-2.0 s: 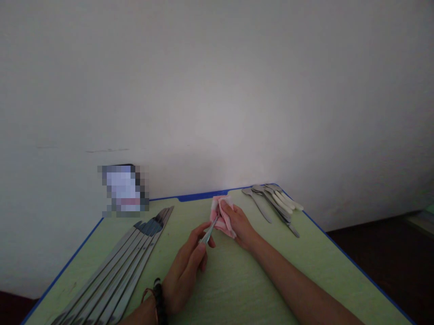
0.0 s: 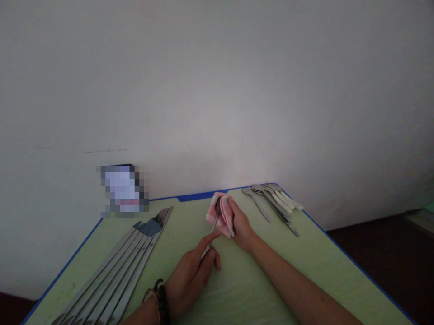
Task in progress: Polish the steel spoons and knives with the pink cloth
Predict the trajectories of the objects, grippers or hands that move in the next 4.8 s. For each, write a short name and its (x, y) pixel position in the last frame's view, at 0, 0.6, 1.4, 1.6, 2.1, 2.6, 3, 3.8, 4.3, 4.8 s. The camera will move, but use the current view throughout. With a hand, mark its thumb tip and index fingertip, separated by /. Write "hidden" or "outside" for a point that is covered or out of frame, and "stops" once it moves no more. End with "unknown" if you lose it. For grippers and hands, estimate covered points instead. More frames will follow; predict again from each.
steel spoon: (214, 229) (205, 223) (212, 230) (213, 232) (214, 229) (213, 226) (213, 228) (213, 227) (214, 230) (210, 224)
left hand: (214, 249)/(222, 233) (208, 242)/(217, 236) (218, 256)/(228, 257) (220, 259)/(230, 260) (216, 246)/(224, 242) (212, 239)/(218, 236) (213, 242)/(220, 240) (210, 239)/(216, 235) (208, 236)/(214, 232) (203, 233)/(207, 228)
right hand: (227, 197)/(218, 200) (227, 197)/(221, 197) (228, 196)/(215, 197) (225, 198)/(217, 199) (228, 196)/(213, 203) (231, 195)/(218, 199) (229, 194)/(217, 201) (230, 195)/(219, 200) (233, 195)/(223, 199) (236, 193)/(227, 193)

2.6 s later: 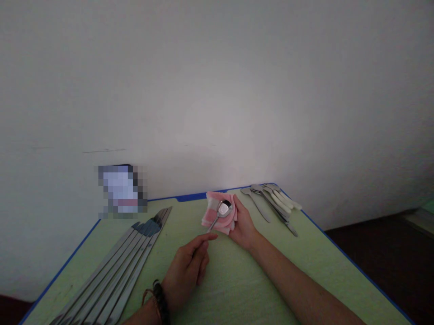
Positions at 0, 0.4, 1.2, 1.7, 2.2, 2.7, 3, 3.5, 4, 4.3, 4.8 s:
steel spoon: (212, 227) (212, 229) (212, 228) (213, 230) (209, 225) (196, 222) (198, 219) (209, 227) (210, 229) (209, 230) (207, 226)
left hand: (210, 239)/(216, 236) (211, 243)/(218, 240) (208, 240)/(215, 236) (206, 236)/(212, 232) (201, 233)/(205, 229) (201, 230)/(204, 227) (204, 233)/(209, 233) (211, 241)/(218, 243) (211, 245)/(219, 243) (210, 244)/(218, 245) (208, 238)/(213, 239)
right hand: (229, 195)/(216, 200) (228, 194)/(215, 201) (229, 195)/(217, 201) (231, 195)/(222, 200) (234, 194)/(226, 193) (225, 198)/(218, 198) (231, 195)/(222, 192) (227, 201)/(220, 200) (224, 197)/(215, 199) (223, 198)/(214, 196) (225, 196)/(215, 200)

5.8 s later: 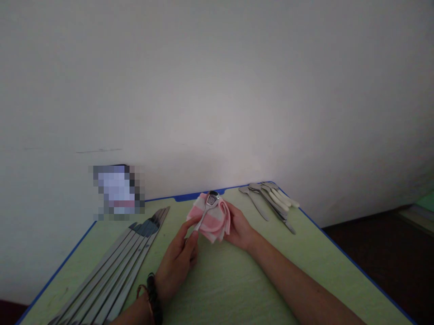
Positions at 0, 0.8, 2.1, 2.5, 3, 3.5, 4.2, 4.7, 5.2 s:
pink striped cloth: (210, 218) (215, 209) (214, 208) (214, 209) (215, 212) (207, 221) (213, 215) (208, 224) (215, 211)
steel spoon: (200, 223) (197, 220) (206, 229) (206, 230) (207, 233) (203, 231) (207, 234) (204, 237) (212, 231)
left hand: (200, 230)/(199, 219) (195, 228)/(195, 219) (205, 246)/(210, 242) (205, 245)/(210, 243) (206, 244)/(211, 246) (206, 242)/(210, 242) (207, 248)/(211, 245) (206, 247)/(209, 254) (209, 251)/(210, 265)
right hand: (218, 199)/(210, 203) (223, 200)/(221, 202) (216, 204)/(215, 204) (212, 209)/(211, 202) (218, 201)/(216, 210) (209, 208)/(207, 216) (217, 200)/(212, 208) (205, 214)/(205, 220) (217, 197)/(211, 206)

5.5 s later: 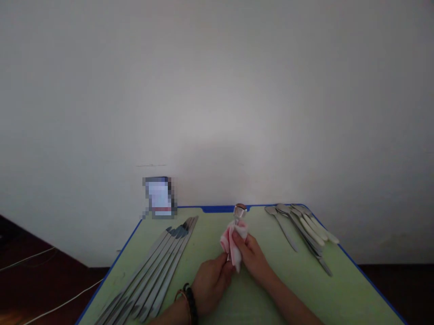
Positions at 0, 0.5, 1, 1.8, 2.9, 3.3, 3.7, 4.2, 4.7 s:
pink striped cloth: (233, 242) (239, 238) (241, 249) (235, 257) (251, 253) (251, 250) (250, 248) (251, 251) (247, 248)
steel spoon: (233, 237) (239, 233) (236, 237) (234, 251) (242, 247) (246, 247) (229, 233) (248, 249) (228, 233)
left hand: (232, 261)/(233, 273) (223, 251)/(217, 269) (218, 224)/(218, 231) (228, 230)/(227, 224) (222, 223)/(227, 217) (233, 234)/(230, 220) (209, 217)/(213, 213) (237, 238)/(234, 221) (209, 216)/(213, 214)
right hand: (233, 231)/(232, 242) (239, 227)/(236, 237) (233, 235)/(233, 244) (227, 245)/(232, 256) (241, 244)/(243, 252) (243, 241)/(244, 253) (243, 241)/(243, 250) stops

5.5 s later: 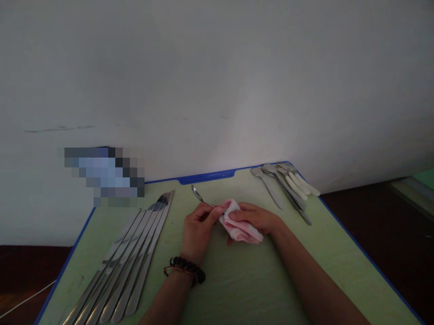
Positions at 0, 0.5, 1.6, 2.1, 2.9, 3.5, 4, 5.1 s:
pink striped cloth: (238, 223) (239, 225) (238, 230) (243, 231) (248, 264) (246, 206) (226, 206) (232, 215)
steel spoon: (217, 209) hidden (223, 220) (229, 221) (228, 230) (216, 272) (211, 260) (222, 231)
right hand: (228, 216)/(228, 222) (229, 217)/(230, 223) (226, 222)/(233, 228) (230, 221)/(234, 229) (241, 252)/(238, 259) (252, 198)/(237, 200) (237, 202)/(231, 203) (231, 211)/(226, 208)

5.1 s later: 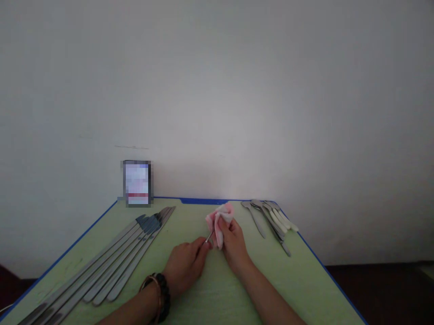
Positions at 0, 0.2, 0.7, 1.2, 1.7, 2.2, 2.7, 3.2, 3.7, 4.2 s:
pink striped cloth: (218, 224) (217, 223) (217, 226) (214, 230) (216, 228) (213, 229) (215, 229) (221, 228) (227, 223) (209, 223)
steel spoon: (209, 237) (209, 237) (209, 238) (206, 239) (209, 237) (208, 235) (210, 238) (213, 239) (206, 228) (208, 230)
left hand: (209, 243)/(211, 254) (208, 243)/(210, 253) (207, 243)/(208, 255) (207, 243)/(209, 255) (212, 242)/(208, 262) (207, 233)/(204, 250) (211, 242)/(213, 246) (211, 244)/(212, 253) (204, 234)/(205, 245) (209, 237)/(209, 244)
right hand: (218, 218)/(215, 219) (221, 214)/(217, 223) (218, 219)/(217, 218) (218, 217)/(213, 225) (222, 214)/(215, 219) (220, 219)/(213, 224) (221, 214)/(216, 222) (229, 210)/(221, 217) (230, 211)/(226, 215) (210, 225)/(208, 231)

